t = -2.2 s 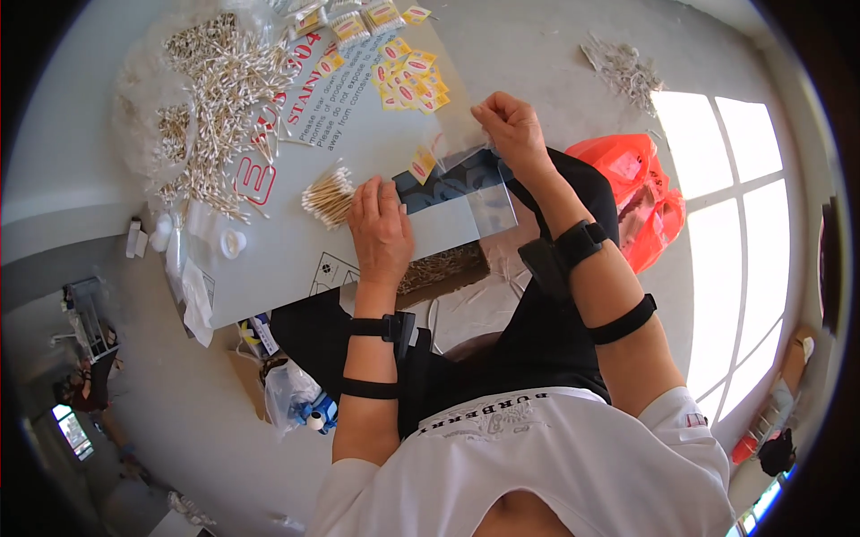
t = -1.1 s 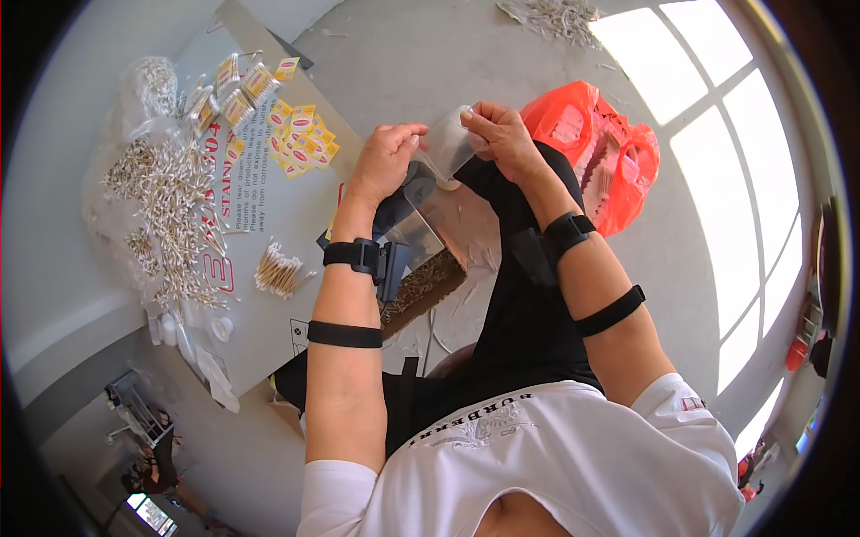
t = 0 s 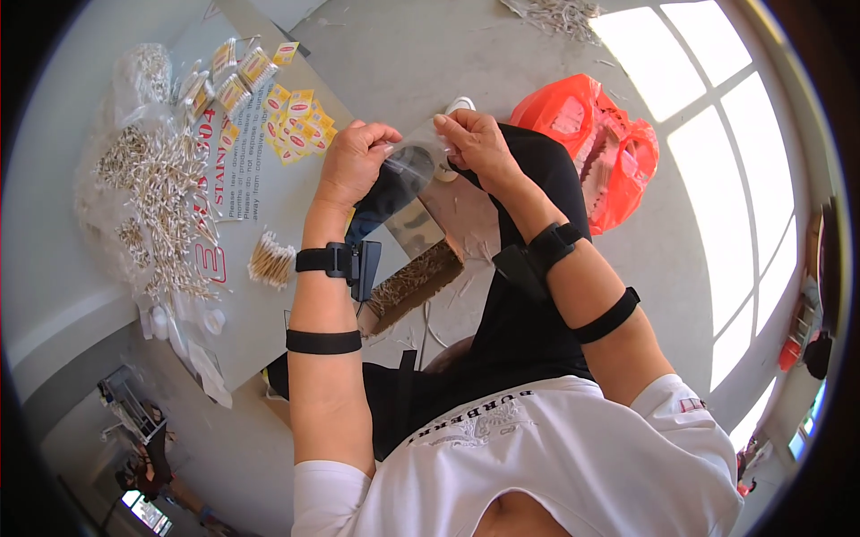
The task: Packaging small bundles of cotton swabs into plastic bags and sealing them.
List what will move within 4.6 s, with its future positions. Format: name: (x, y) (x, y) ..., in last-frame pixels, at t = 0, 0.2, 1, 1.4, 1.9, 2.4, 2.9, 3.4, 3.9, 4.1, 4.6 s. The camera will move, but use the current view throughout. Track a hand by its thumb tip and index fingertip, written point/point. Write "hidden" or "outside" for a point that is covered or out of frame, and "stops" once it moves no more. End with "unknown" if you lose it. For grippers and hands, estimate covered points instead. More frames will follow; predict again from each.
small clear plastic bag: (419, 152) (424, 149) (408, 172) (414, 169) (408, 174) stops
small bundle of cotton swabs: hidden hidden hidden hidden hidden (300, 262) (291, 250) (316, 253) stops
yellow paper label: (349, 217) (349, 217) (349, 217) (349, 217) (305, 200) stops
left hand: (388, 147)/(396, 136) (386, 148)/(392, 137) (374, 163)/(378, 157) (313, 256)/(306, 252) (303, 268)/(289, 264) (300, 273)/(288, 265) (287, 263)/(275, 255) (315, 270)/(305, 266) (344, 280)/(303, 265) (353, 278)/(302, 262) (357, 269)/(305, 251)
right hand: (435, 117)/(440, 137) (442, 138)/(439, 159) (399, 200)/(402, 212) (398, 207)/(401, 199) (324, 196)/(326, 181) (310, 265)/(297, 255) (301, 236)/(302, 232) (286, 233)/(291, 225) (291, 227)/(288, 217) (319, 244)/(315, 235) (324, 241)/(324, 237)

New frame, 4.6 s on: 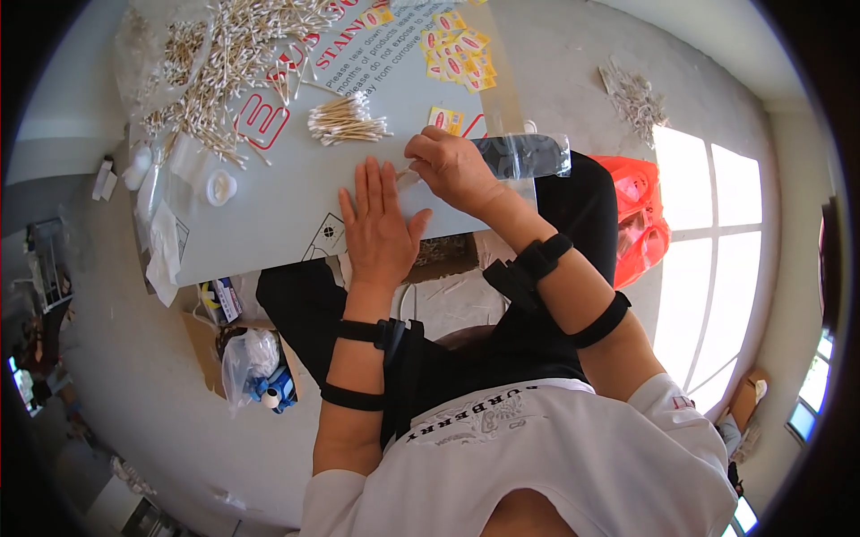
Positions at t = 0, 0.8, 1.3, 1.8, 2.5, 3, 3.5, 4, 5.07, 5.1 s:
left hand: (423, 211)/(386, 164) (425, 208)/(380, 161) (432, 219)/(388, 169) (391, 178)/(356, 145) unknown
right hand: (414, 166)/(418, 163) (414, 160)/(413, 157) (422, 175)/(418, 171) (428, 163)/(418, 141) (439, 187)/(433, 177) (435, 189)/(432, 175) (435, 192)/(431, 176) (400, 143)/(398, 133) (408, 143)/(416, 139) (409, 147)/(418, 143)

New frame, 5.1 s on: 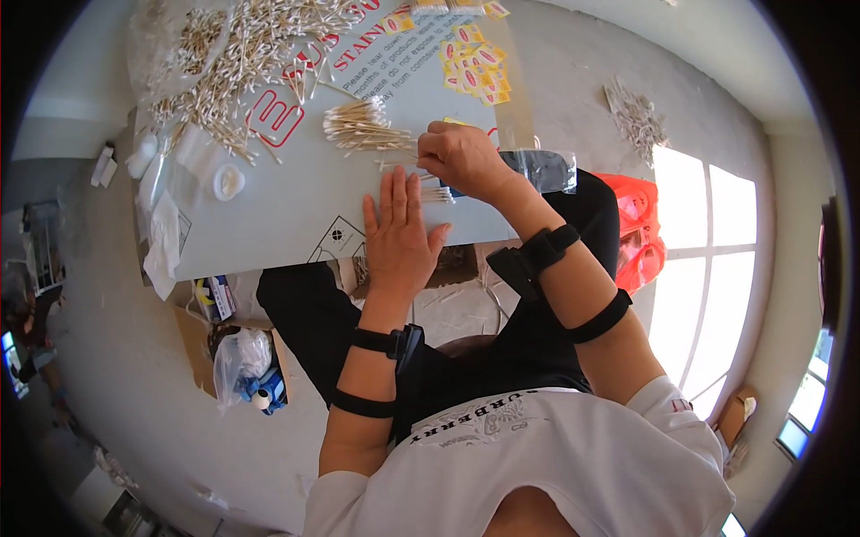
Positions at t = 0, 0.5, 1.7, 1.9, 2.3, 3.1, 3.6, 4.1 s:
left hand: (442, 226)/(412, 175) (442, 227)/(412, 178) (443, 227)/(414, 174) (444, 227)/(414, 173) (443, 228)/(416, 173) (413, 194)/(384, 153) (438, 195)/(408, 153) unknown
right hand: (421, 154)/(430, 151) (426, 166)/(431, 161) (415, 154)/(421, 152) (422, 164)/(426, 162) (395, 136)/(395, 132) (454, 150)/(445, 135) (444, 170)/(437, 160) (434, 162)/(441, 159)

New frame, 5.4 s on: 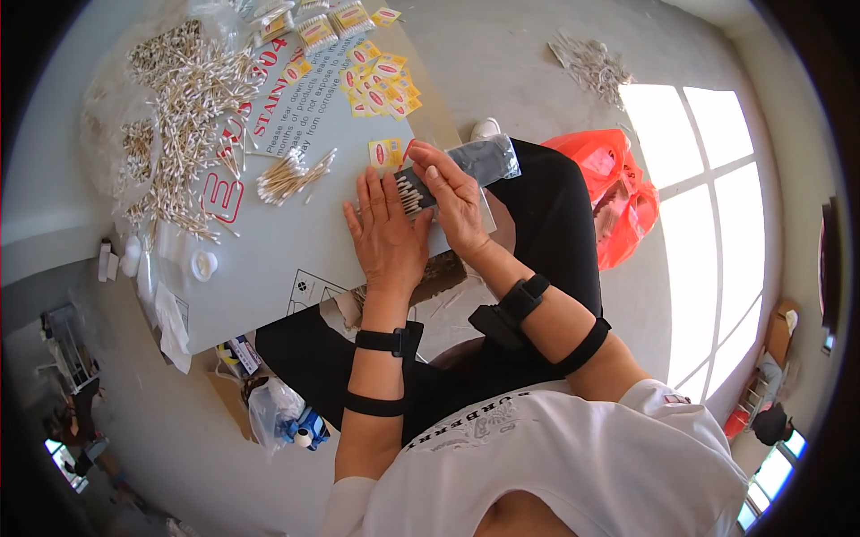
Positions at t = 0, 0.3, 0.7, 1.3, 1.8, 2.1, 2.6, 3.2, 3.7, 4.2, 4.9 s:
left hand: (423, 210)/(383, 174) (420, 216)/(382, 176) (380, 195)/(350, 166) (421, 237)/(381, 189) (421, 237)/(385, 190) (425, 237)/(386, 188) (426, 236)/(387, 188) (426, 233)/(387, 187) (427, 234)/(387, 187) (431, 237)/(388, 187) (439, 224)/(394, 180)

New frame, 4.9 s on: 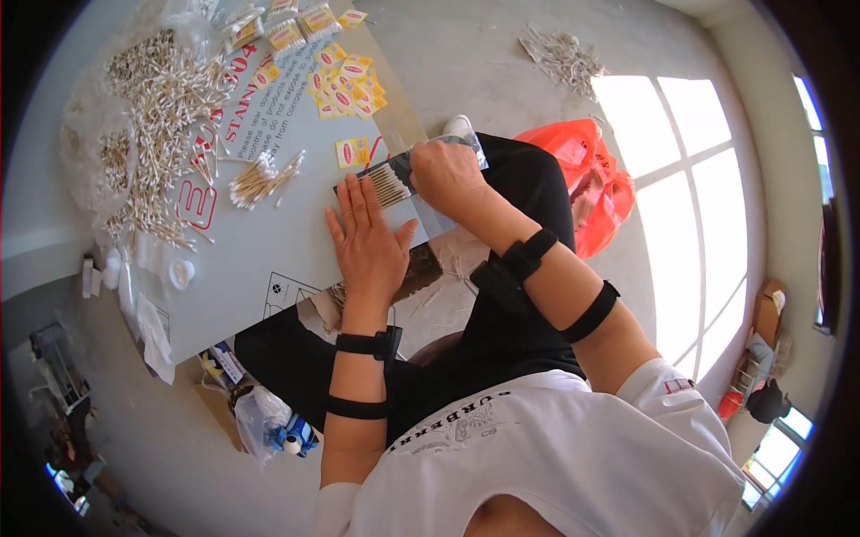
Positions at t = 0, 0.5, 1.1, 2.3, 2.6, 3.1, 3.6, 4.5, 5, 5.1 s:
small clear plastic bag: (458, 149) (434, 160) (434, 165) stops
small bundle of cotton swabs: (382, 187) (403, 175) (417, 172) stops
yellow paper label: (352, 153) (352, 153) (352, 153) (352, 153) (351, 154) (345, 159) (349, 160) (397, 177) (409, 172) (409, 173)
left hand: (410, 222)/(363, 180) (439, 208)/(394, 165) (391, 176)/(350, 147) (340, 164)/(326, 152) (335, 167)/(325, 149) (333, 171)/(317, 158) (345, 169)/(330, 171) (376, 176)/(369, 191) (385, 174)/(386, 189) (386, 175)/(387, 190)
right hand: (421, 173)/(428, 172) (418, 165)/(432, 167) (467, 143)/(463, 153) (436, 154)/(432, 159) (435, 154)/(431, 158) (434, 156)/(432, 162) (433, 155)/(431, 161) (427, 165)/(430, 162) stops

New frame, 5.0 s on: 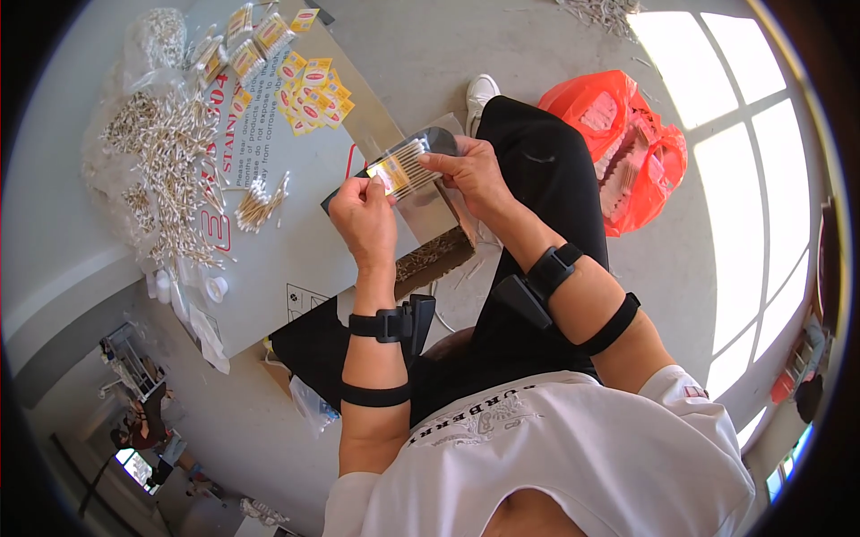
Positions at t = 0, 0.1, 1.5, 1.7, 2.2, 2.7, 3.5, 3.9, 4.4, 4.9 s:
yellow paper label: (387, 177) (388, 177) (403, 168) stops
left hand: (376, 174)/(380, 188) (378, 174)/(382, 189) (389, 180)/(370, 181) (406, 186)/(355, 156) unknown
right hand: (418, 159)/(421, 154) (418, 158)/(421, 154) (418, 154)/(422, 154) (428, 137)/(427, 154) (424, 130)/(423, 150) (426, 131)/(425, 146) (422, 126)/(424, 144) (422, 136)/(423, 151) (440, 146)/(449, 162) (437, 151)/(444, 164)

